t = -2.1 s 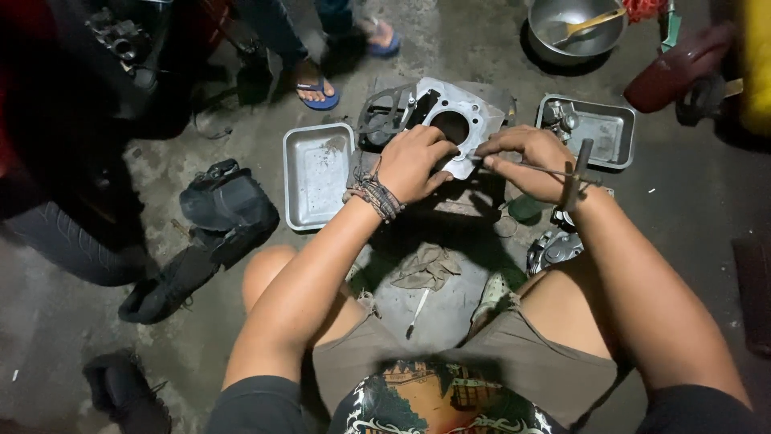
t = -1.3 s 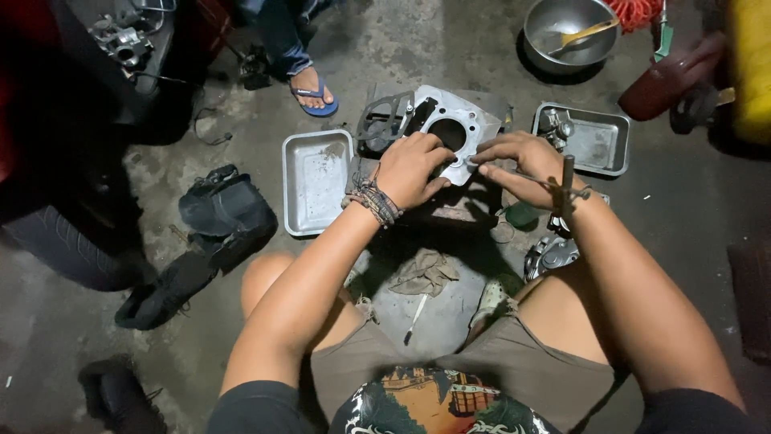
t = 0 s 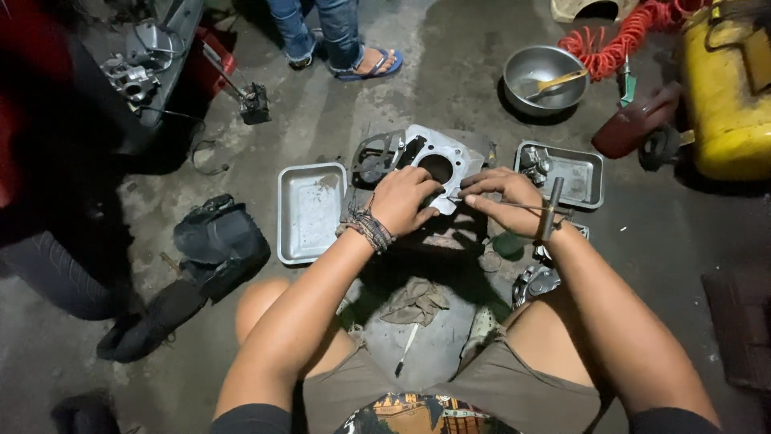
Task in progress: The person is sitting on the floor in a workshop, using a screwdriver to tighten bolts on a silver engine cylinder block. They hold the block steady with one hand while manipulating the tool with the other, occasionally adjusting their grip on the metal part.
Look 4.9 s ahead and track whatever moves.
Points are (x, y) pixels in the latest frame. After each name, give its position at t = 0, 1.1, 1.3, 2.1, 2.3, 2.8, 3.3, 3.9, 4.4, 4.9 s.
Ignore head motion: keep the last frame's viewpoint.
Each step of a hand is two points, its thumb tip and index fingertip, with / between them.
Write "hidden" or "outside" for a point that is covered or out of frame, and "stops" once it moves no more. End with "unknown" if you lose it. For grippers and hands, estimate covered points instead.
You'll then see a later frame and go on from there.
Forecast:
right hand: (469, 198)/(464, 196) (475, 196)/(470, 192) (474, 199)/(469, 198) (472, 196)/(468, 194) (474, 198)/(472, 197) (473, 195)/(469, 194) (472, 195)/(469, 194) (474, 192)/(469, 189) (476, 189)/(470, 185) (474, 189)/(473, 183)

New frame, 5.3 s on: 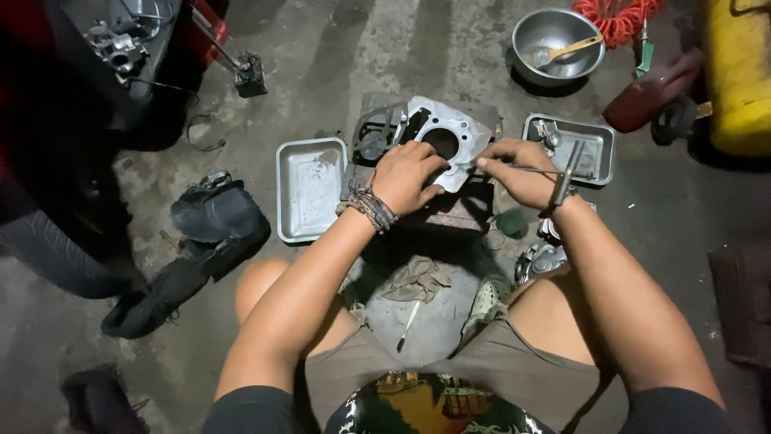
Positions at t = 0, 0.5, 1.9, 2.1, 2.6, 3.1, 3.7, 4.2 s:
metal T-handle screwdriver: (529, 170) (531, 179) (497, 226) (497, 227) (484, 232) (495, 224) stops
left hand: (440, 190)/(442, 164) (440, 191)/(438, 162) (441, 189)/(439, 166) (438, 185)/(435, 165) (434, 175)/(431, 163) stops
right hand: (485, 164)/(482, 167) (485, 165)/(485, 164) (464, 197)/(467, 174) (462, 199)/(464, 175) (457, 198)/(462, 181) (464, 195)/(465, 179) (463, 189)/(466, 176) (459, 194)/(458, 180)

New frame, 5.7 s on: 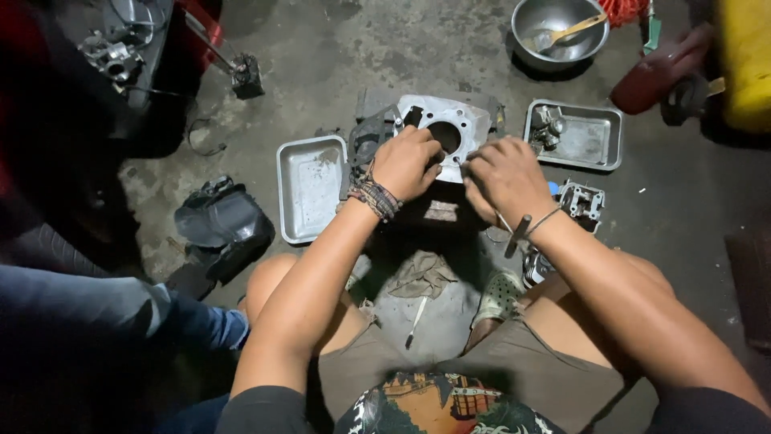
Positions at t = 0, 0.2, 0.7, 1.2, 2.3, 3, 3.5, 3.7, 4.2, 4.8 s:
metal T-handle screwdriver: (496, 213) (501, 202) (504, 200) (517, 194) (516, 192) (511, 199) stops

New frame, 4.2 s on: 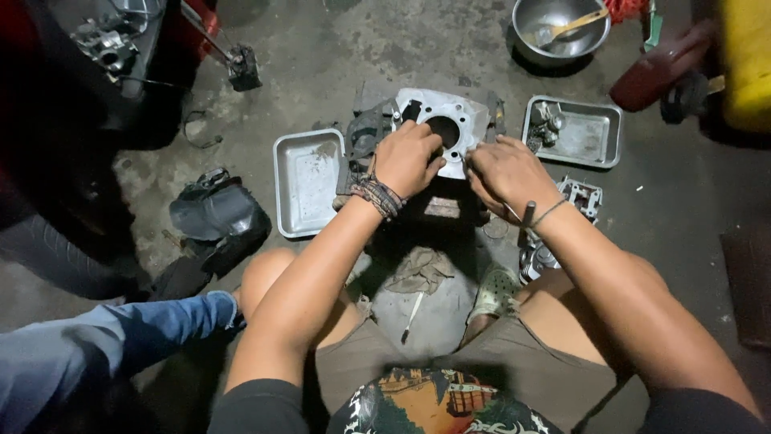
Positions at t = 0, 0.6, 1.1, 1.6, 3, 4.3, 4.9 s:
metal T-handle screwdriver: (505, 203) (508, 202) (504, 204) (506, 204) (510, 191) (507, 181) (529, 180)
right hand: (470, 176)/(474, 161) (473, 176)/(478, 163) (471, 175)/(475, 161) (471, 176)/(473, 161) (470, 168)/(471, 162) (467, 166)/(468, 164) (481, 157)/(477, 159)

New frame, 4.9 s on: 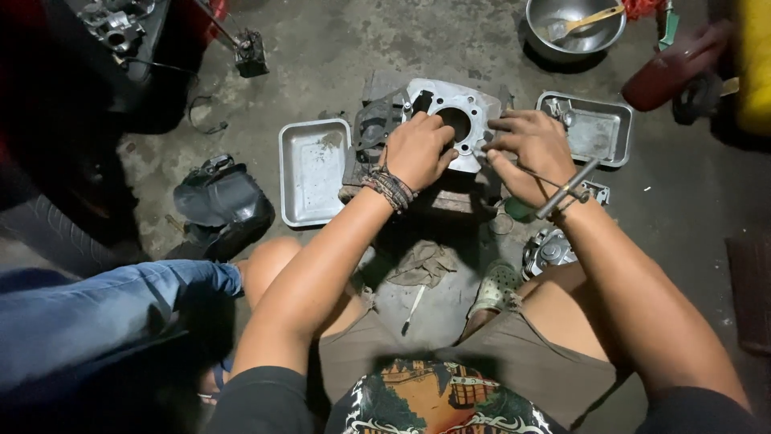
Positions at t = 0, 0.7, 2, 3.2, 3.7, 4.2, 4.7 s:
metal T-handle screwdriver: (538, 177) (526, 180) (522, 191) (509, 188) (508, 208) (516, 200) (504, 210)
left hand: (452, 153)/(443, 146) (452, 153)/(444, 146) (451, 156)/(442, 149) (448, 149)/(441, 142) (435, 163)/(433, 122) (423, 152)/(402, 106) (415, 153)/(396, 134)
right hand: (491, 152)/(487, 154) (485, 153)/(488, 157) (483, 167)/(487, 160) (475, 169)/(478, 161) (473, 177)/(475, 172) (494, 162)/(499, 150) (470, 177)/(471, 170)

